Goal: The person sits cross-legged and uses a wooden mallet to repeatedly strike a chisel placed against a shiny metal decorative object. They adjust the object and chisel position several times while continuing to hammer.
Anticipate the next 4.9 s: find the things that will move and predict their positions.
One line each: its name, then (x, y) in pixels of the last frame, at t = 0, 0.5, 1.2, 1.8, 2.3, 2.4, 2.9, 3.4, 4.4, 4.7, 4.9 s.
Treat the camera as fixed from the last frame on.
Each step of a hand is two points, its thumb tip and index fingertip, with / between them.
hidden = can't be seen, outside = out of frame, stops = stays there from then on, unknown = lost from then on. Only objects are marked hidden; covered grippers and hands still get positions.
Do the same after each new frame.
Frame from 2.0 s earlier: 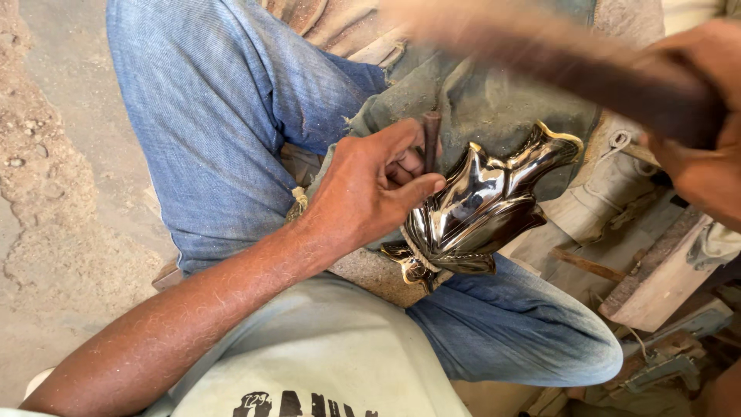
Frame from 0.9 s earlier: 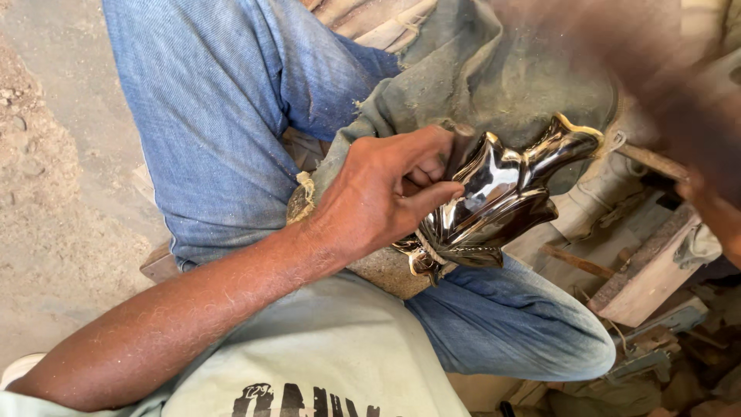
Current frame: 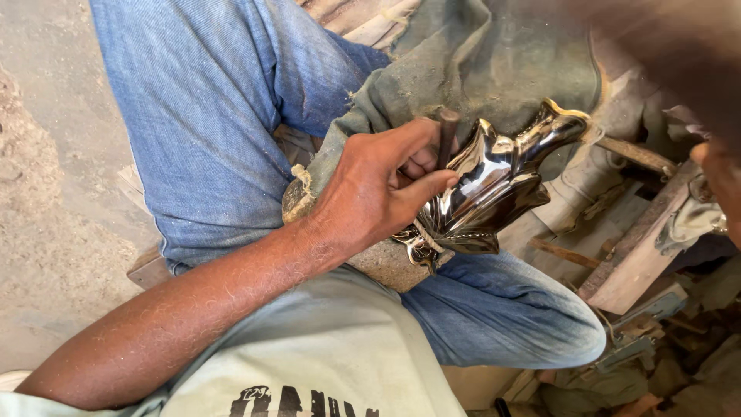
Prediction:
wooden mallet stick: (677, 52) (703, 89) (700, 154) (697, 222) (595, 255) (592, 257) (573, 241) (562, 240) (593, 308) (577, 330) (583, 314)
small metal chisel: (446, 144) (459, 153) (458, 162) (405, 155) (493, 176) (510, 180) (584, 197) (599, 242) (591, 241) (591, 256) (585, 249)
shiny metal decorative vase: (484, 188) (484, 188) (484, 188) (484, 188) (484, 188) (484, 188) (484, 188) (507, 178) (501, 179) (510, 153) (508, 141)
left hand: (460, 179)/(437, 159) (460, 187)/(453, 157) (457, 194)/(456, 151) (434, 206)/(409, 196) outside outside (562, 242)/(579, 209) (577, 261)/(597, 241) (563, 258)/(607, 236) (564, 255)/(612, 252) (571, 239)/(606, 242)
right hand: (655, 161)/(664, 142) (638, 155)/(648, 137) (649, 148)/(664, 130) (588, 249)/(621, 243) (535, 264)/(551, 247) (531, 265)/(547, 246) (511, 266)/(526, 242) (501, 266)/(515, 243) (537, 290)/(573, 281) (523, 310)/(568, 301) (517, 317)/(549, 309)

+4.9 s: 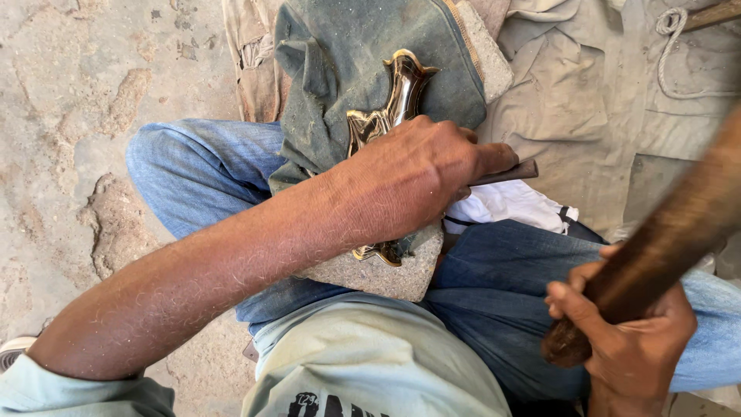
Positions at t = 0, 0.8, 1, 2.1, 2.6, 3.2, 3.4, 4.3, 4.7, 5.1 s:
wooden mallet stick: (660, 243) (585, 236) (626, 216) outside outside outside (702, 25) (624, 65) outside (683, 87)
small metal chisel: (498, 175) (410, 158) (394, 155) (347, 151) (402, 66) (467, 59) (509, 51) (515, 48) stops
shiny metal decorative vase: (388, 137) (418, 165) (417, 158) (386, 162) (378, 169) (382, 182) (382, 188) stops
left hand: (467, 176)/(522, 153) (405, 189)/(416, 133) (390, 188)/(395, 141) (368, 177)/(347, 132) (401, 102)/(404, 43) (443, 92)/(474, 37) (464, 69)/(495, 55) (469, 79)/(487, 64) (470, 68)/(503, 48) (477, 64)/(503, 46)
right hand: (556, 286)/(603, 259) (547, 272)/(554, 246) (571, 268)/(588, 239) (701, 25)/(682, 16) (659, 65)/outside (660, 123)/(691, 55) (631, 145)/(652, 94) (632, 154)/(639, 107) (648, 157)/(682, 100) (651, 181)/(668, 130)

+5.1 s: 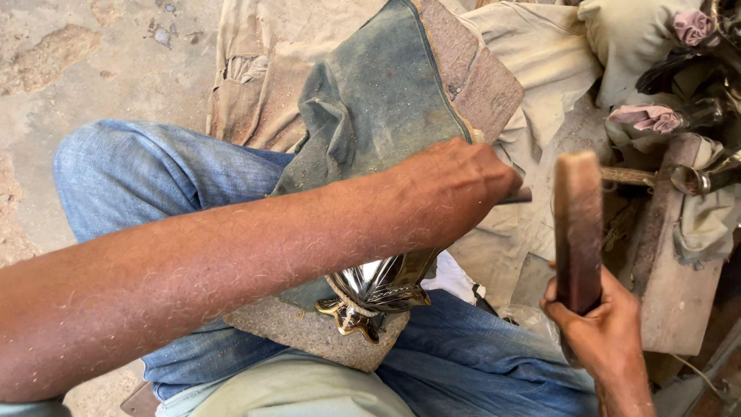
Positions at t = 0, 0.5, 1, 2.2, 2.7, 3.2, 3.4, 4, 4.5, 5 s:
wooden mallet stick: (578, 243) (606, 216) (678, 195) (687, 280) (685, 181) (702, 166) (719, 231) (714, 262) (696, 221) (713, 203)
small metal chisel: (515, 196) (507, 174) (509, 176) (489, 190) (482, 181) (481, 182) (473, 179) (479, 191) (480, 194) (468, 180)
left hand: (484, 194)/(504, 189) (470, 193)/(491, 183) (475, 191)/(483, 185) (459, 210)/(496, 177) (460, 204)/(485, 169) (456, 207)/(481, 169) (456, 207)/(478, 151) (449, 214)/(489, 172) (450, 210)/(485, 179) (443, 205)/(464, 166)
right hand: (549, 299)/(564, 268) (564, 285)/(572, 244) (590, 261)/(602, 226) (592, 290)/(619, 265) (620, 270)/(639, 224) (632, 258)/(647, 214) (650, 239)/(686, 193) (639, 270)/(676, 227) (615, 291)/(637, 264) (633, 259)/(648, 221)

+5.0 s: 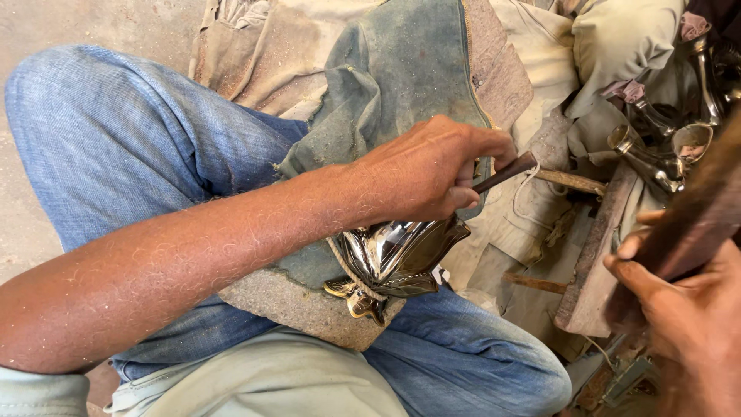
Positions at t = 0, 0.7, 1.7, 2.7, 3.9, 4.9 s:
wooden mallet stick: (689, 226) (614, 218) (682, 159) (539, 233) (627, 87) (542, 59)
small metal chisel: (501, 176) (505, 191) (495, 179) (441, 145) (433, 122) (430, 126)
shiny metal decorative vase: (399, 243) (399, 243) (399, 243) (423, 224) (429, 223) (439, 215)
left hand: (470, 197)/(500, 161) (472, 214)/(517, 174) (472, 205)/(512, 160) (424, 173)/(447, 132) (440, 148)/(426, 123) (438, 152)/(424, 131)
right hand: (611, 265)/(631, 233) (619, 277)/(648, 244) (634, 235)/(657, 214) (474, 280)/(493, 255) (567, 158)/(600, 131) (555, 116)/(550, 85)

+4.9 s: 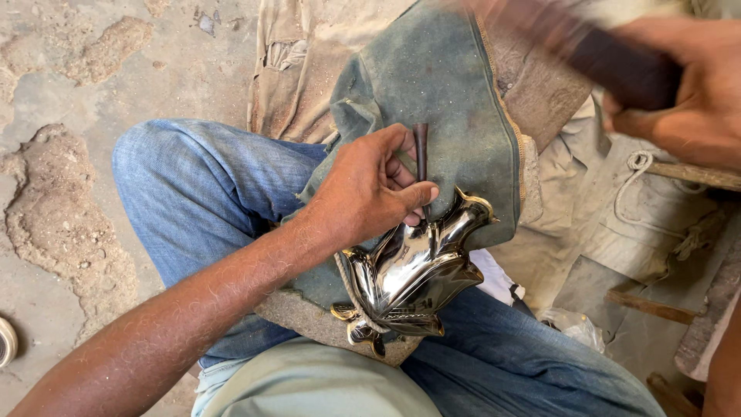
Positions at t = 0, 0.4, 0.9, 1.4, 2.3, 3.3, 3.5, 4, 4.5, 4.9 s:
wooden mallet stick: (585, 49) (655, 59) (673, 66) (562, 79) (615, 93) (693, 178) (660, 115) (584, 121) (581, 144) (702, 138)
small metal chisel: (421, 164) (422, 162) (436, 163) (437, 166) (444, 169) (464, 169) (453, 164) (458, 164) (467, 173) (473, 167)
left hand: (433, 190)/(416, 170) (434, 190)/(419, 167) (438, 195)/(437, 154) (441, 196)/(428, 160) (447, 198)/(441, 160) (452, 204)/(462, 154) (454, 199)/(464, 151) (458, 201)/(460, 155) (460, 209)/(470, 161) (459, 209)/(465, 162)
right hand: (617, 114)/(601, 79) (621, 109)/(635, 85) (628, 134)/(624, 81) (621, 144)/(625, 128) (628, 172)/(633, 148) (632, 193)/(640, 160) (635, 192)/(652, 159) (632, 195)/(645, 179) (632, 220)/(645, 219) (643, 203)/(654, 194)

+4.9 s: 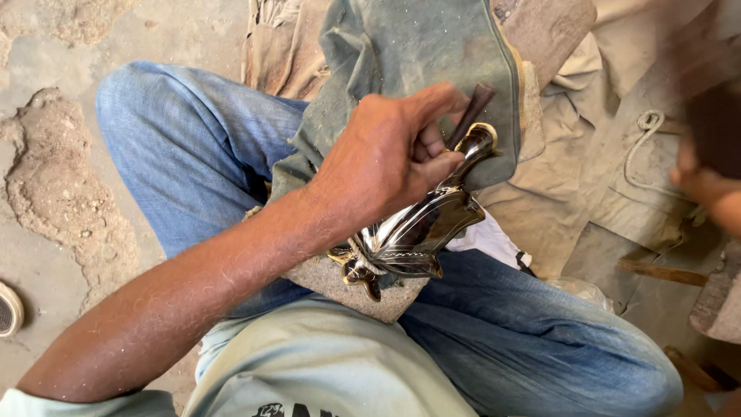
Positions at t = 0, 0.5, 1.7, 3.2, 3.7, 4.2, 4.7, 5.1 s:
wooden mallet stick: (706, 93) (717, 165) outside outside outside outside outside (700, 163)
small metal chisel: (465, 120) (469, 139) (460, 139) (475, 148) (495, 155) (498, 153) (485, 151) (491, 171)
shiny metal decorative vase: (417, 218) (414, 223) (418, 249) (426, 237) stops
left hand: (452, 167)/(456, 116) (456, 177)/(468, 127) (458, 168)/(470, 108) (465, 188)/(471, 140) (477, 194)/(498, 136) (474, 190)/(491, 138) (474, 192)/(490, 127) (470, 199)/(496, 147)
right hand: (646, 165)/(658, 155) (654, 210)/(662, 184) (673, 150)/(701, 145) outside (735, 235)/outside outside outside (724, 235)/outside

